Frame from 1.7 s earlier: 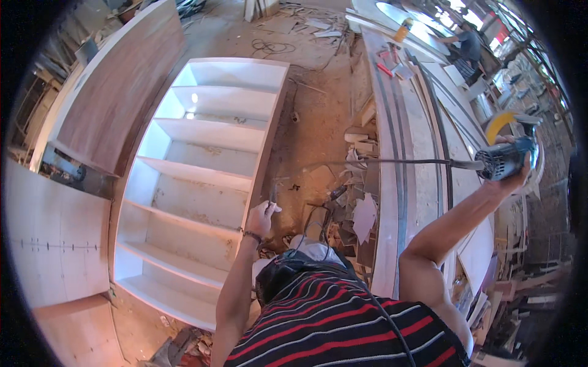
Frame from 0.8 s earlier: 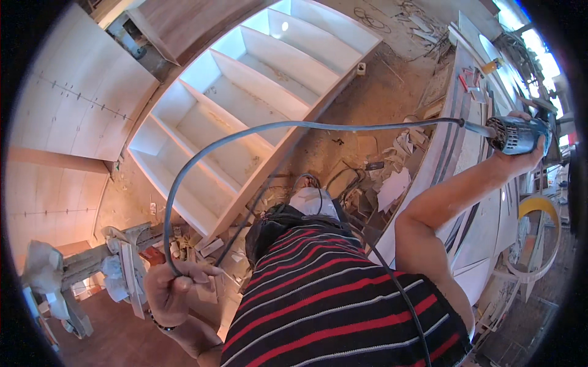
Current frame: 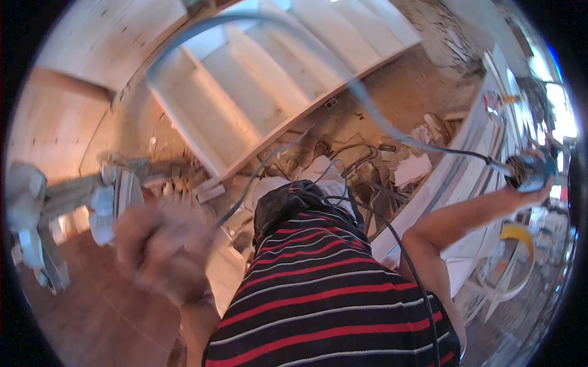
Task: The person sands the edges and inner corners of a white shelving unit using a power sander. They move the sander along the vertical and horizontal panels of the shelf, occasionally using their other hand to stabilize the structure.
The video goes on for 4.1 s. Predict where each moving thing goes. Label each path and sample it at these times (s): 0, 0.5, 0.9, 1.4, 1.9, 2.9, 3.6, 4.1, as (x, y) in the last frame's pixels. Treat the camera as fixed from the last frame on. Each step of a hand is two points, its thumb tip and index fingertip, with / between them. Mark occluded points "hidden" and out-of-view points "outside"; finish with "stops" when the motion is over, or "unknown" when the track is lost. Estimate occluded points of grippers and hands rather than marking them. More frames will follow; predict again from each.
teal corded power sander: (530, 172) (499, 125) (419, 114) (341, 123) (281, 133) (273, 133) (278, 129) (293, 118)
left hand: (262, 171)/(263, 179) (336, 164)/(333, 163) (254, 159)/(246, 148) (271, 149)/(265, 141) (247, 161)/(235, 165) (249, 162)/(239, 163) (247, 160)/(235, 157) (271, 154)/(266, 142)
right hand: (546, 178)/(542, 156) (516, 123)/(507, 106) (425, 107)/(414, 107) (333, 125)/(343, 122) (275, 139)/(283, 125) (270, 139)/(276, 126) (275, 135)/(281, 122) (289, 124)/(296, 112)

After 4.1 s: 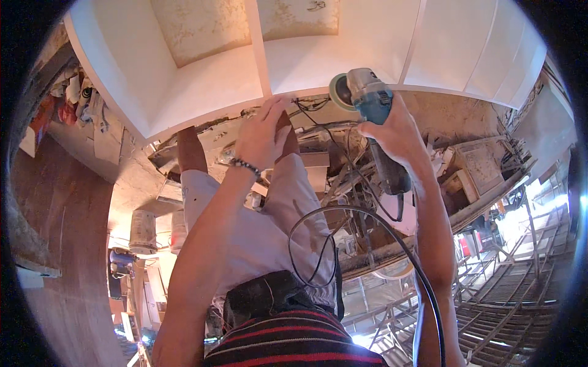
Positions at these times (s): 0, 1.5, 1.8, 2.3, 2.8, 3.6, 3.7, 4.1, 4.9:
teal corded power sander: (375, 112) (393, 113) (397, 135) (382, 111) (393, 108) (361, 107) (353, 107) (388, 109) (347, 105)
left hand: (286, 132)/(287, 100) (293, 116)/(300, 85) (316, 121)/(322, 91) outside outside/(203, 0) outside outside outside outside
right hand: (364, 125)/(384, 99) (381, 126)/(401, 99) (388, 149)/(409, 123) (379, 133)/(400, 109) (391, 131)/(406, 109) (364, 138)/(379, 107) (357, 138)/(372, 105) (386, 129)/(403, 112) (348, 132)/(367, 104)

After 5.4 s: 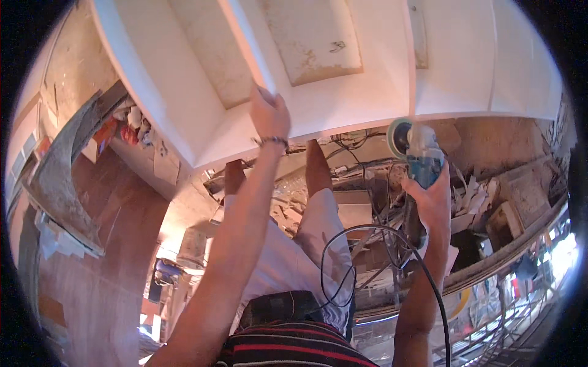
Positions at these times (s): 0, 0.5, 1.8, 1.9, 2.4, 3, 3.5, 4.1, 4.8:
teal corded power sander: (423, 169) (412, 151) (291, 142) (294, 137) (253, 54) (285, 139) (289, 141) (293, 141) (285, 125)
left hand: (278, 97)/(264, 89) (291, 151)/(284, 138) (245, 145)/(237, 137) (251, 146)/(239, 127) (325, 146)/(296, 124) (299, 179)/(282, 172) (298, 184)/(281, 176) (296, 181)/(281, 173) (338, 154)/(311, 131)
right hand: (407, 183)/(430, 158) (398, 171)/(419, 126) (310, 162)/(281, 118) (312, 157)/(283, 113) (264, 72)/(240, 31) (298, 155)/(270, 112) (304, 157)/(273, 115) (310, 159)/(280, 118) (301, 144)/(271, 99)

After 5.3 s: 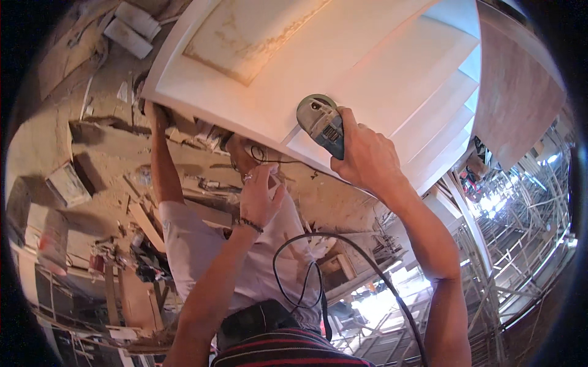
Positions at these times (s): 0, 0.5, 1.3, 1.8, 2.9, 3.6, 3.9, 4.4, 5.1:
teal corded power sander: (327, 130) (398, 66) (389, 73) (310, 132) (345, 99) (374, 185) (361, 190) (347, 194) (318, 183)
left hand: (283, 186)/(274, 165) (317, 150)/(301, 112) (261, 207)/(249, 179) (214, 206)/(201, 183) (229, 201)/(219, 176) (308, 105)/(312, 71) (342, 38)/(352, 27) (272, 122)/(274, 97) (264, 137)/(242, 108)
right hand: (340, 159)/(348, 118) (404, 94)/(413, 62) (396, 91)/(406, 70) (334, 159)/(334, 127) (358, 127)/(366, 95) (366, 192)/(374, 173) (357, 197)/(358, 180) (346, 198)/(343, 185) (327, 183)/(308, 180)

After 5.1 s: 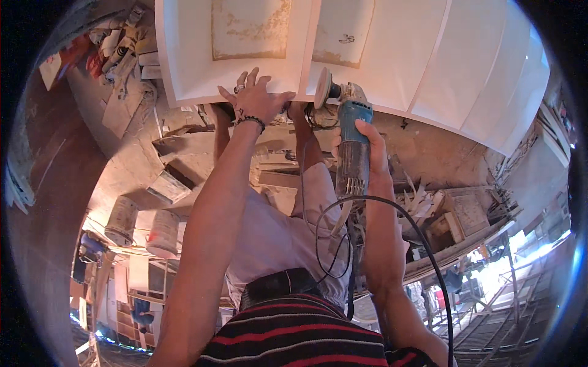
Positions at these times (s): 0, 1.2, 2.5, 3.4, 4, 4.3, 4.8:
teal corded power sander: (353, 124) (346, 97) (338, 111) (335, 91) (341, 24) outside (405, 41)
left hand: (294, 96)/(268, 80) (298, 99)/(268, 78) (279, 62)/(280, 79) (265, 64)/(283, 86) (254, 67)/(268, 91) (283, 81)/(286, 90) (313, 3)/outside
right hand: (360, 120)/(342, 124) (351, 85)/(333, 97) (336, 104)/(330, 105) (332, 83)/(327, 87) (338, 8)/(330, 18) outside (407, 29)/(395, 33)

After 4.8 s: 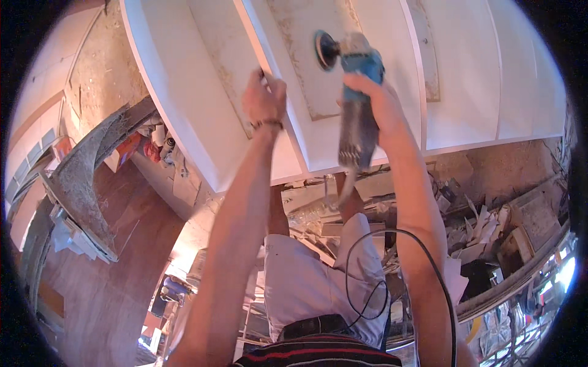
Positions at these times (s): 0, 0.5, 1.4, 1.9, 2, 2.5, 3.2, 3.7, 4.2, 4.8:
teal corded power sander: (359, 88) (366, 116) (283, 32) (306, 115) (313, 131) (345, 172) (279, 220) (230, 204) (229, 204) (243, 201)
left hand: (280, 81)/(265, 71) (266, 66)/(256, 63) (304, 175)/(299, 160) (295, 180)/(299, 159) (296, 179)/(301, 158) (292, 184)/(289, 171) (218, 195)/(210, 186) (225, 192)/(222, 187) (227, 191)/(224, 187) (222, 195)/(209, 181)
right hand: (350, 76)/(349, 82) (358, 106)/(360, 108) (264, 16)/(270, 27) (296, 104)/(299, 111) (304, 122)/(306, 125) (338, 171)/(339, 168) (267, 235)/(290, 203) (227, 220)/(241, 197) (225, 220)/(241, 197) (238, 219)/(255, 195)

